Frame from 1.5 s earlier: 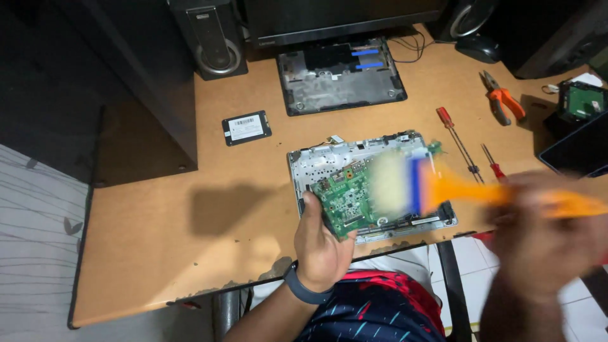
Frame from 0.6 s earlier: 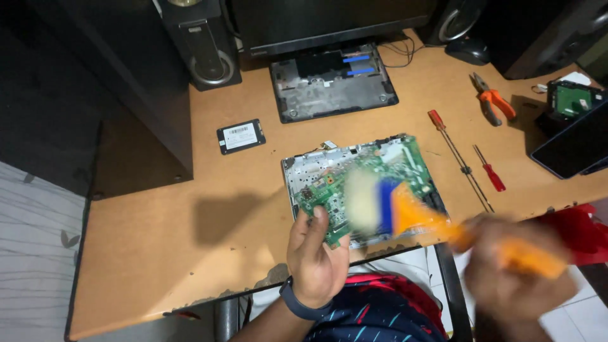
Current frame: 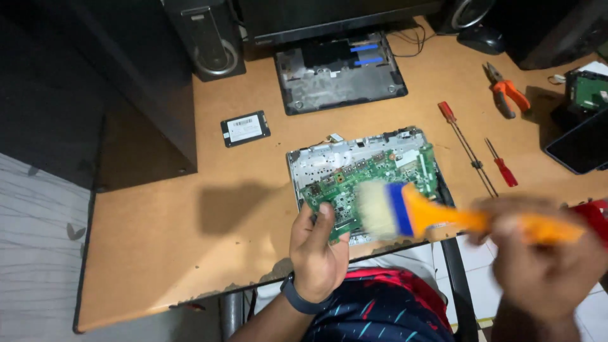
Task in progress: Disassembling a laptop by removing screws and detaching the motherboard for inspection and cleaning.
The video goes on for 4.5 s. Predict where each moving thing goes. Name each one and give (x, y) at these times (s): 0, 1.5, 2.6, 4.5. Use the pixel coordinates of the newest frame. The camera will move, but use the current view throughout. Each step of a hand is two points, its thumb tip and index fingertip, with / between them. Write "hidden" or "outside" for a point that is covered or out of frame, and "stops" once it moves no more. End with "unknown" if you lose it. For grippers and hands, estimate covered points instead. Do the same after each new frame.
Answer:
green laptop motherboard: (369, 193) (368, 201) (377, 195) (345, 192)
paintbrush with orange handle and blue band: (432, 214) (581, 164) (442, 227) outside
left hand: (325, 208)/(330, 195) (323, 208)/(311, 200) (336, 202)/(344, 182) (301, 195)/(304, 177)
right hand: (526, 225)/(522, 210) (600, 217)/(594, 203) (519, 250)/(517, 243) outside

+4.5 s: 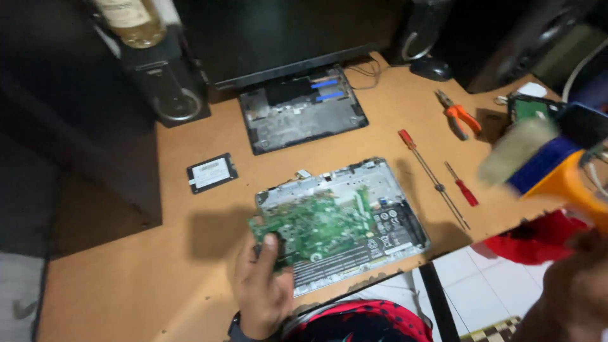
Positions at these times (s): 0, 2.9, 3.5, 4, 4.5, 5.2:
green laptop motherboard: (313, 228) hidden (282, 224) (269, 205) (278, 221) (311, 193)
paintbrush with orange handle and blue band: (568, 181) (481, 174) stops

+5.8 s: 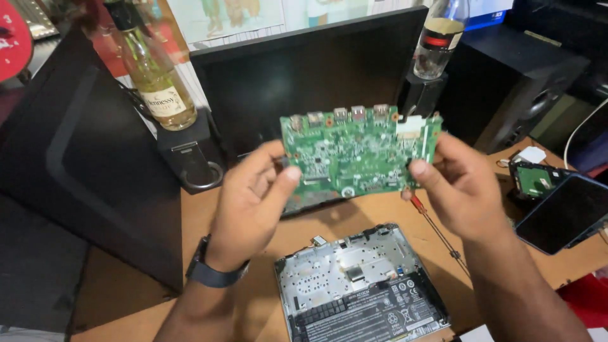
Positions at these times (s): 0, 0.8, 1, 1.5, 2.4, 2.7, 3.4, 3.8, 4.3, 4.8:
green laptop motherboard: (359, 152) (352, 137) (349, 137) (346, 138) (346, 133) (342, 136) (356, 113) (367, 114) (382, 99) (380, 107)
left hand: (298, 170)/(304, 144) (282, 141)/(287, 127) (279, 137)/(283, 130) (277, 146)/(286, 135) (278, 129)/(281, 126) (281, 132)/(284, 138) (282, 128)/(271, 76) (268, 129)/(274, 94) (347, 151)/(343, 151) (348, 154)/(340, 162)
right hand: (412, 167)/(399, 158) (410, 158)/(407, 157) (409, 158)/(406, 152) (406, 141)/(400, 128) (413, 140)/(398, 121) (405, 140)/(401, 137) (417, 118)/(408, 108) (426, 116)/(417, 104) (437, 119)/(439, 106) (433, 124)/(437, 109)

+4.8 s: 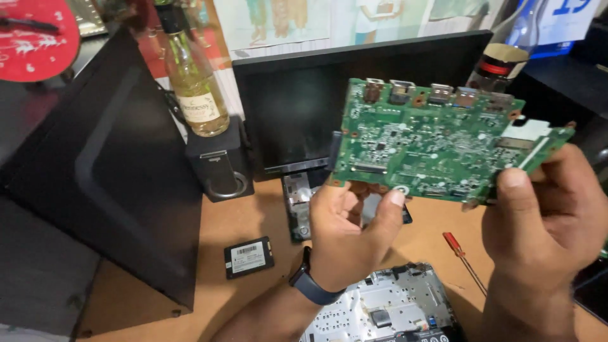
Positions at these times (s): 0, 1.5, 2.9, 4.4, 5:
green laptop motherboard: (445, 144) (483, 158) (456, 151) (415, 154) (396, 164)
left hand: (399, 194)/(388, 202) (378, 201)/(362, 152) (370, 180)/(352, 146) (323, 161)/(325, 156) (317, 161)/(310, 168)
right hand: (512, 173)/(514, 153) (567, 177)/(567, 141) (537, 167)/(536, 150) (497, 172)/(488, 146) (473, 173)/(463, 160)

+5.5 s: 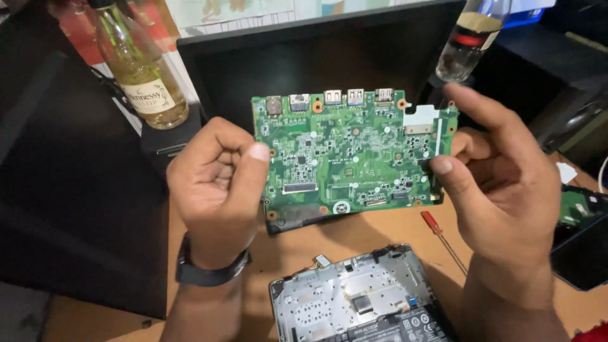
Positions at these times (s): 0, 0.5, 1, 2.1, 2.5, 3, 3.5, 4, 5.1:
green laptop motherboard: (351, 152) (335, 147) (334, 146) (331, 148) (332, 145) (330, 152) (327, 163) (317, 150) (330, 152)
left hand: (262, 143)/(255, 173) (248, 130)/(243, 166) (251, 129)/(245, 167) (254, 128)/(249, 168) (250, 127)/(246, 166) (251, 132)/(249, 142) (256, 136)/(312, 100) (239, 128)/(292, 92) (259, 131)/(303, 96)
right hand: (435, 154)/(456, 92) (399, 195)/(436, 90) (391, 190)/(429, 88) (380, 185)/(407, 114) (388, 187)/(410, 163) (375, 196)/(410, 171) (376, 198)/(407, 176) (395, 168)/(409, 166) (382, 179)/(387, 177)

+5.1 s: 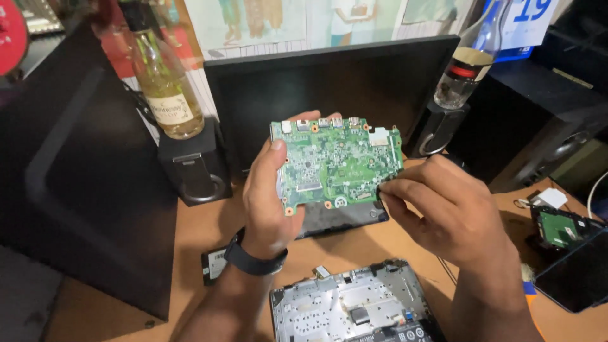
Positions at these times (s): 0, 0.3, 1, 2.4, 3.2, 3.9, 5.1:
green laptop motherboard: (337, 162) (340, 166) (350, 179) (357, 191) (355, 195) stops
left hand: (277, 141)/(316, 113) (282, 146)/(323, 117) (289, 163)/(334, 126) (299, 185)/(350, 142) (297, 188)/(349, 143) stops
right hand: (382, 188)/(387, 187) (379, 200)/(389, 191) (370, 234)/(380, 190) (365, 233)/(382, 207) (362, 237)/(381, 211) (364, 240)/(385, 213) (364, 241)/(388, 205)

